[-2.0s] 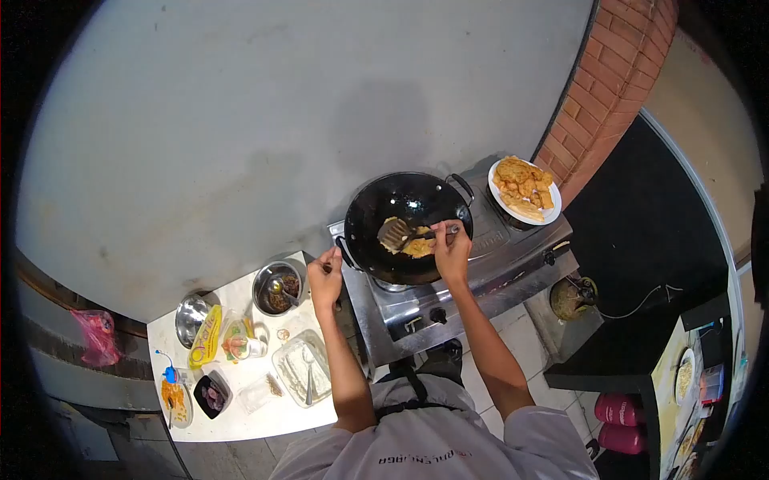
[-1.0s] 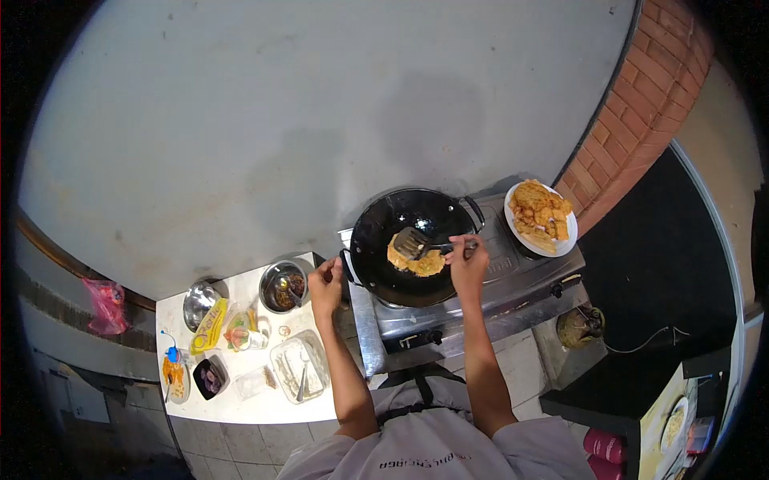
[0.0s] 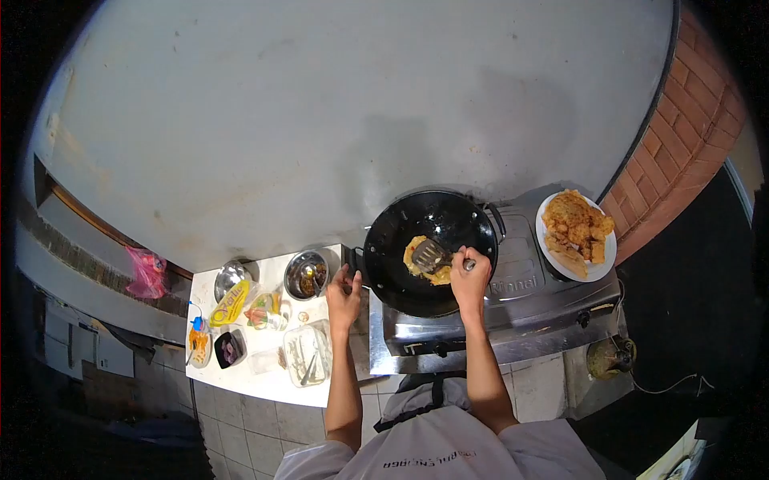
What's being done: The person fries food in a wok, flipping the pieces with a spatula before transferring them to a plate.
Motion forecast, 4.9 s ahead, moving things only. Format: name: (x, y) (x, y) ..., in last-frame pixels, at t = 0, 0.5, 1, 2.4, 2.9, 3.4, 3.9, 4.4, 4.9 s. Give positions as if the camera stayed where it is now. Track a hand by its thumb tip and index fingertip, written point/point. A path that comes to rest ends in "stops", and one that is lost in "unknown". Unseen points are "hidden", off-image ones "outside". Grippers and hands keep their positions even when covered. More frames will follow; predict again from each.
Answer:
right hand: (460, 250)/(462, 263) (455, 249)/(454, 260) (463, 247)/(462, 262) (448, 249)/(450, 258) (449, 252)/(453, 264) (450, 251)/(453, 265) (451, 254)/(448, 263) (448, 261)/(449, 266) (448, 265)/(449, 270)

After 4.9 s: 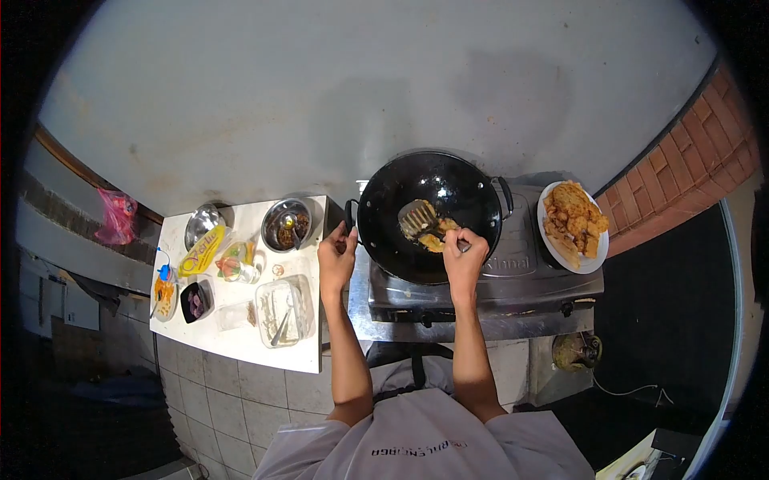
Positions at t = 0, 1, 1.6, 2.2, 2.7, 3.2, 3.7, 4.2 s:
slotted metal spatula: (435, 227) (434, 226) (435, 225) (435, 225) (435, 225) (435, 227) (435, 226) (456, 232)
right hand: (454, 232)/(453, 237) (457, 233)/(457, 242) (456, 228)/(456, 239) (456, 225)/(459, 238) (456, 225)/(458, 238) (454, 225)/(456, 238) (452, 220)/(453, 231) (482, 227)/(477, 233)

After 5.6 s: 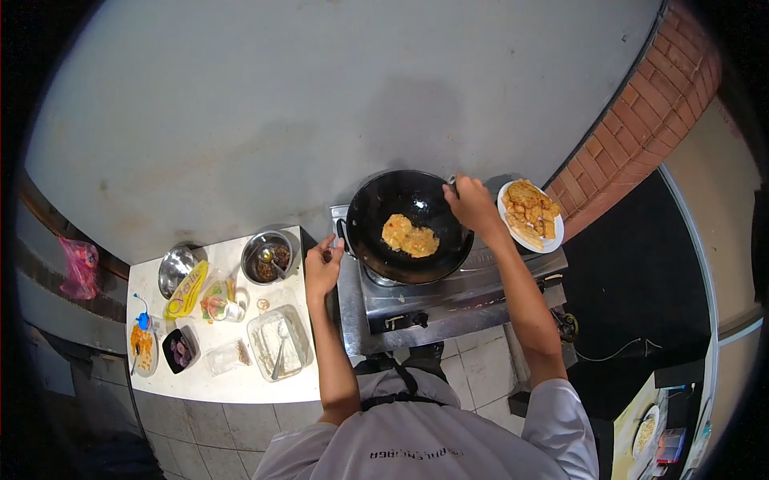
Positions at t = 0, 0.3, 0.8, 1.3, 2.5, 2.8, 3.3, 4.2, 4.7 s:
slotted metal spatula: (460, 223) (450, 224) (443, 226) (459, 234) (392, 173) (391, 182) (425, 218) (437, 233) (442, 222)
golden fritter: (398, 232) (398, 232) (398, 232) (398, 232) (382, 209) (394, 226) stops
left hand: (343, 242)/(333, 236) (345, 238)/(334, 232) (346, 234)/(338, 227) (343, 233)/(334, 225) (335, 240)/(326, 232) (331, 241)/(324, 234) (338, 236)/(330, 229) (358, 231)/(349, 223) (333, 229)/(326, 227)
right hand: (446, 188)/(455, 187) (445, 195)/(454, 195) (452, 208)/(451, 217) (489, 222)/(481, 227) (381, 144)/(390, 146) (388, 138)/(398, 144) (449, 195)/(446, 206) (452, 233)/(447, 233) (454, 220)/(451, 224)

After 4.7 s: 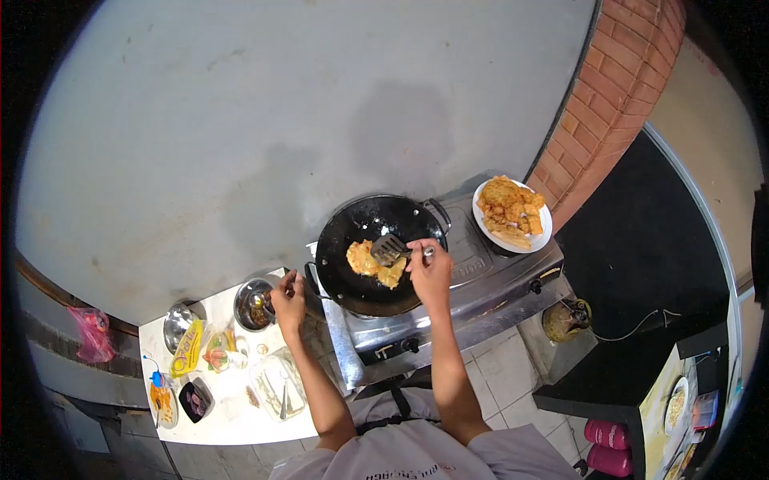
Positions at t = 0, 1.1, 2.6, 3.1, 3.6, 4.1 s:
slotted metal spatula: (402, 251) (383, 255) (389, 263) (387, 261) (388, 262) (396, 250)
left hand: (300, 275)/(295, 273) (311, 277)/(303, 273) (312, 279)/(304, 276) stops
right hand: (415, 246)/(413, 249) (401, 247)/(397, 253) (413, 250)/(409, 261) (408, 247)/(410, 261) (406, 250)/(410, 260) (402, 237)/(411, 247)

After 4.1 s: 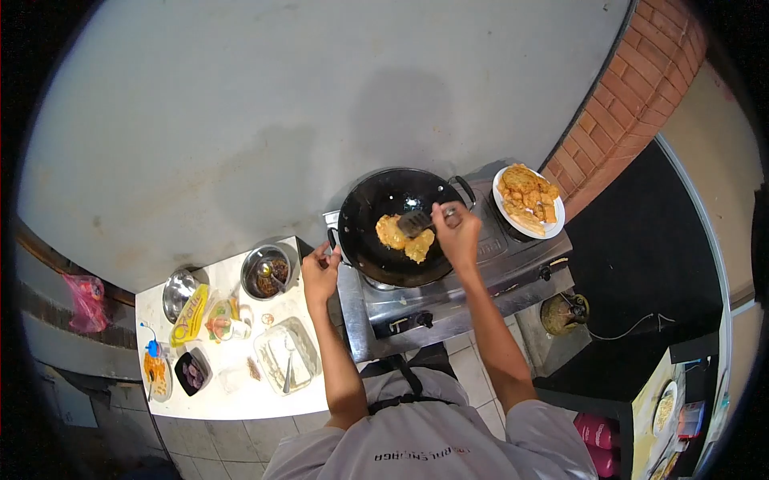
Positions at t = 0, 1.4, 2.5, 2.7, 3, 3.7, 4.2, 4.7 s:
slotted metal spatula: (428, 220) (437, 239) (377, 214) (400, 216) (408, 233) (417, 233) (441, 220) (435, 224)
left hand: (339, 249)/(328, 243) (331, 248)/(320, 245) (325, 260)/(315, 256) (327, 255)/(317, 251) (331, 256)/(320, 254) (341, 257)/(325, 252) (341, 258)/(327, 256) (332, 251)/(324, 256)
right hand: (436, 208)/(442, 218) (468, 218)/(463, 224) (375, 194)/(388, 195) (411, 187)/(417, 195) (434, 211)/(433, 218) (437, 219)/(437, 224) (457, 207)/(458, 211) (447, 210)/(448, 215)

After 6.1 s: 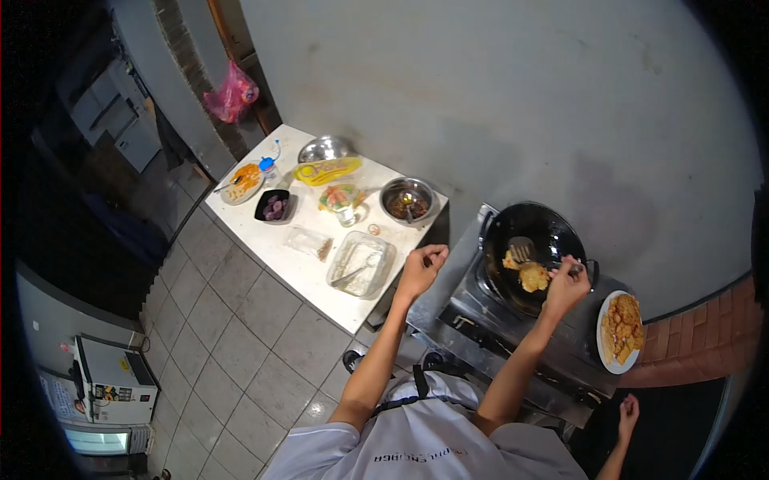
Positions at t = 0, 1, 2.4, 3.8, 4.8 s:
slotted metal spatula: (540, 259) (512, 253) (528, 286) (534, 267) (536, 267)
left hand: (446, 253)/(445, 250) (320, 243)/(325, 239) (394, 251)/(400, 250) (488, 223)/(481, 216) (484, 220)/(478, 218)
right hand: (569, 257)/(567, 257) (521, 258)/(519, 256) (542, 300)/(541, 295) (547, 268)/(542, 277) (550, 265)/(541, 274)

